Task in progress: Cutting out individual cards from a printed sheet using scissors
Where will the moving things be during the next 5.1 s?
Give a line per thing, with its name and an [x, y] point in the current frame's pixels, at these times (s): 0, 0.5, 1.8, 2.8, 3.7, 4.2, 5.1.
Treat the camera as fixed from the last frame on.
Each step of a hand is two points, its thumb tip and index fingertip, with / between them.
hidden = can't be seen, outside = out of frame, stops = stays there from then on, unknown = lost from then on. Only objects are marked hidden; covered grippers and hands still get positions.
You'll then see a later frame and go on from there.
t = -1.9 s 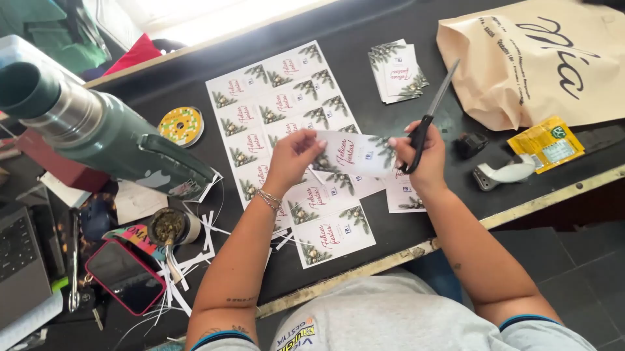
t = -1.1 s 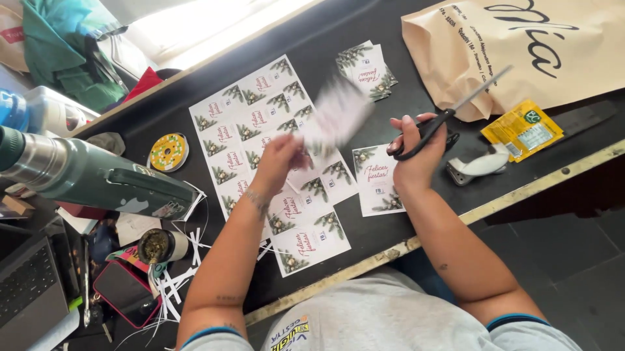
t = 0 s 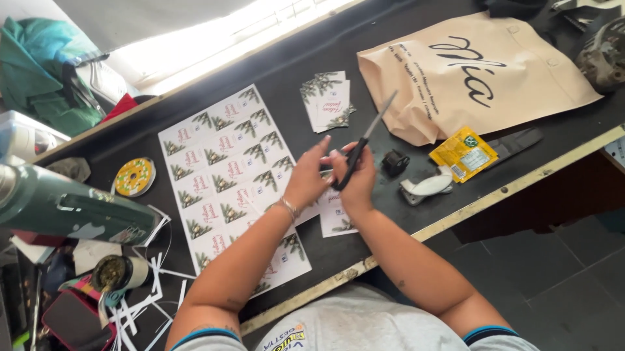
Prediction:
black-handled scissors: [362, 142] [376, 137] [350, 144] [352, 148] [347, 145] [343, 144] [341, 191]
left hand: [336, 175]/[328, 134] [328, 223]/[312, 163] [330, 249]/[326, 192] [333, 246]/[325, 219] [335, 248]/[326, 210] [333, 236]/[335, 223] [333, 251]/[322, 223]
right hand: [330, 153]/[342, 149] [352, 141]/[359, 146] [330, 154]/[338, 151] [333, 149]/[341, 146] [324, 153]/[332, 151] [325, 154]/[331, 153] [340, 212]/[343, 180]

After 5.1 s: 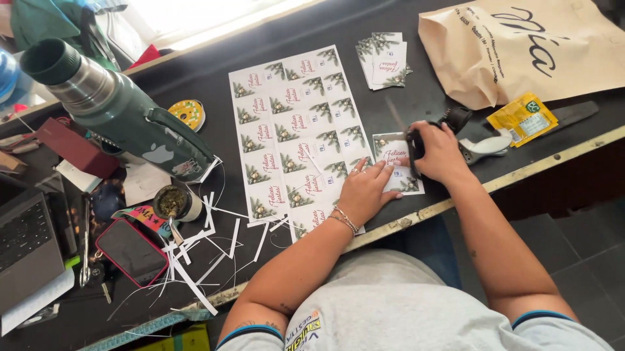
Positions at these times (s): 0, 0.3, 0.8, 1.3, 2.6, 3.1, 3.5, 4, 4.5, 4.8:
black-handled scissors: [408, 139] [400, 149] [396, 144] [414, 160] [452, 140] [386, 112] [333, 134] [320, 150] stops
Felices fiestas greeting card: [397, 163] [397, 163] [397, 163] [397, 169] [402, 169] [346, 132] [268, 110] [254, 111] [263, 114] [263, 113]
left hand: [401, 193]/[392, 166] [400, 194]/[386, 169] [400, 194]/[387, 173] [397, 195]/[392, 167] [383, 176]/[387, 161] [333, 157]/[336, 132] [277, 132]/[266, 114] [271, 134]/[251, 118] [279, 137]/[259, 121] [280, 136]/[258, 120]
right hand: [404, 161]/[411, 128] [397, 177]/[403, 140] [395, 169]/[398, 133] [392, 175]/[408, 140] [413, 156]/[434, 140] [362, 117]/[381, 98] [329, 155]/[330, 143] [322, 173]/[317, 161] stops

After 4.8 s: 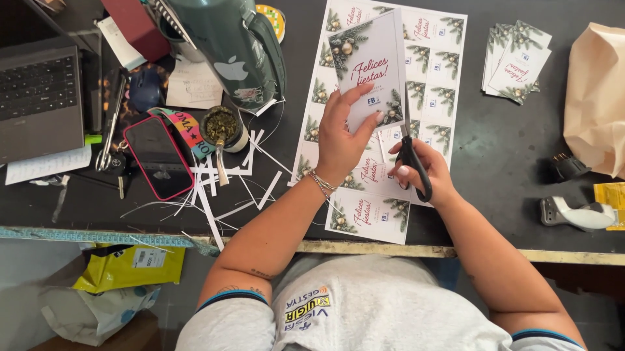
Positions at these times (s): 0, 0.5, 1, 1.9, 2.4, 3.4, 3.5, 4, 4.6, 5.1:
black-handled scissors: [407, 142] [408, 141] [408, 144] [408, 145] [407, 145] [408, 145] [410, 145] [420, 145] [419, 146] [424, 146]
Felices fiestas greeting card: [369, 72] [370, 73] [372, 77] [374, 79] [375, 80] [374, 80] [380, 82] [394, 94] [394, 94] [398, 98]
left hand: [380, 112]/[367, 83] [381, 114]/[369, 83] [380, 116]/[373, 90] [381, 117]/[372, 87] [381, 117]/[372, 89] [381, 117]/[372, 86] [387, 122]/[376, 89] [395, 134]/[390, 101] [395, 135]/[390, 101] [402, 139]/[396, 104]
right hand: [398, 168]/[392, 152] [398, 169]/[393, 154] [399, 168]/[396, 157] [398, 167]/[397, 159] [398, 167]/[398, 160] [397, 168]/[398, 161] [398, 166]/[399, 160] [404, 163]/[405, 158] stops

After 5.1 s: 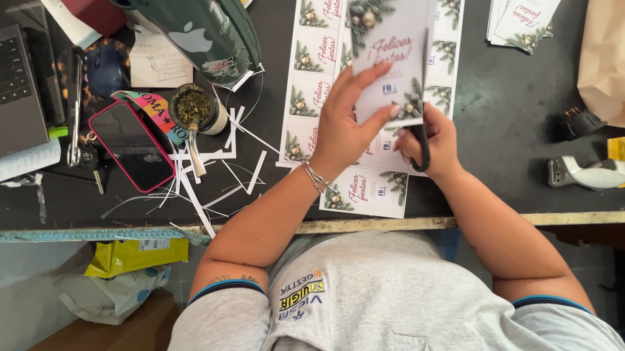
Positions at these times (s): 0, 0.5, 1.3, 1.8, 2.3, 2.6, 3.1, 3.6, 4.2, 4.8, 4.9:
black-handled scissors: [422, 111] [438, 106] [437, 102] [456, 95] [458, 94] [457, 94] [459, 91] [453, 86] [459, 84] [486, 73] [513, 66]
Felices fiestas greeting card: [390, 59] [410, 73] [410, 72] [426, 89] [426, 90] [426, 90] [426, 91] [424, 88] [419, 89] [396, 107] [417, 80]
left hand: [396, 107]/[387, 66] [408, 122]/[402, 79] [409, 123]/[403, 79] [419, 136]/[419, 93] [420, 139]/[419, 93] [422, 140]/[419, 95] [421, 140]/[419, 96] [419, 137]/[417, 92] [405, 135]/[411, 91] [376, 115]/[379, 68] [360, 83]/[362, 58]
right hand: [401, 129]/[402, 122] [408, 125]/[415, 119] [403, 119]/[413, 117] [410, 120]/[429, 105] [407, 131]/[429, 104] [407, 129]/[428, 106] [405, 126]/[427, 104] [403, 126]/[424, 102] [416, 96]/[432, 88] [438, 100]/[462, 87] [463, 82]/[487, 76]

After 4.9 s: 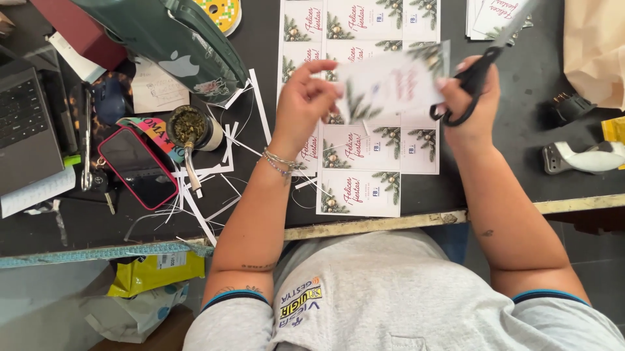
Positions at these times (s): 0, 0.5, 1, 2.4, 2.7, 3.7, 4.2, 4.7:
black-handled scissors: [485, 60] [493, 66] [415, 103] [382, 127] [382, 128] [384, 126] stops
Felices fiestas greeting card: [393, 83] [401, 74] [323, 102] [315, 111] stops
left hand: [338, 91]/[336, 67] [410, 147]/[415, 132] [364, 101]/[376, 122] [358, 106]/[370, 117] [360, 108]/[372, 119] [360, 109]/[370, 121] [361, 109]/[372, 122] [362, 113]/[371, 127]
right hand: [440, 80]/[462, 72] [447, 79]/[464, 76] [388, 134]/[398, 117] [368, 158]/[369, 142] [368, 153]/[368, 142] [374, 149]/[375, 145] stops

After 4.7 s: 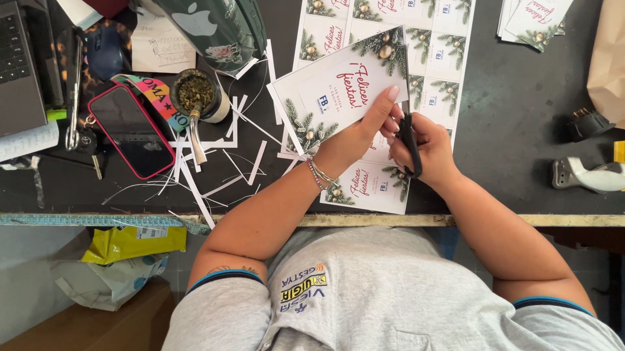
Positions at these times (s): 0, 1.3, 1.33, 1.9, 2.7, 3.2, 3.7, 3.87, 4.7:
black-handled scissors: [406, 117] [414, 116] [413, 116] [414, 115] [468, 77] [473, 86] [409, 119] stops
Felices fiestas greeting card: [340, 90] [351, 96] [351, 97] [352, 96] [384, 112] [402, 58] [356, 33] stops
left hand: [395, 102]/[400, 119] [403, 111]/[402, 134] [404, 112]/[402, 134] [404, 111]/[404, 132] [406, 156]/[388, 163] [388, 86]/[371, 33] [380, 80]/[363, 42] stops
right hand: [393, 140]/[395, 138] [391, 136]/[396, 132] [391, 136]/[397, 132] [390, 135]/[399, 135] [426, 114]/[442, 98] [427, 109]/[444, 103] [393, 154]/[393, 131] [392, 155]/[393, 135] [391, 153]/[393, 138]

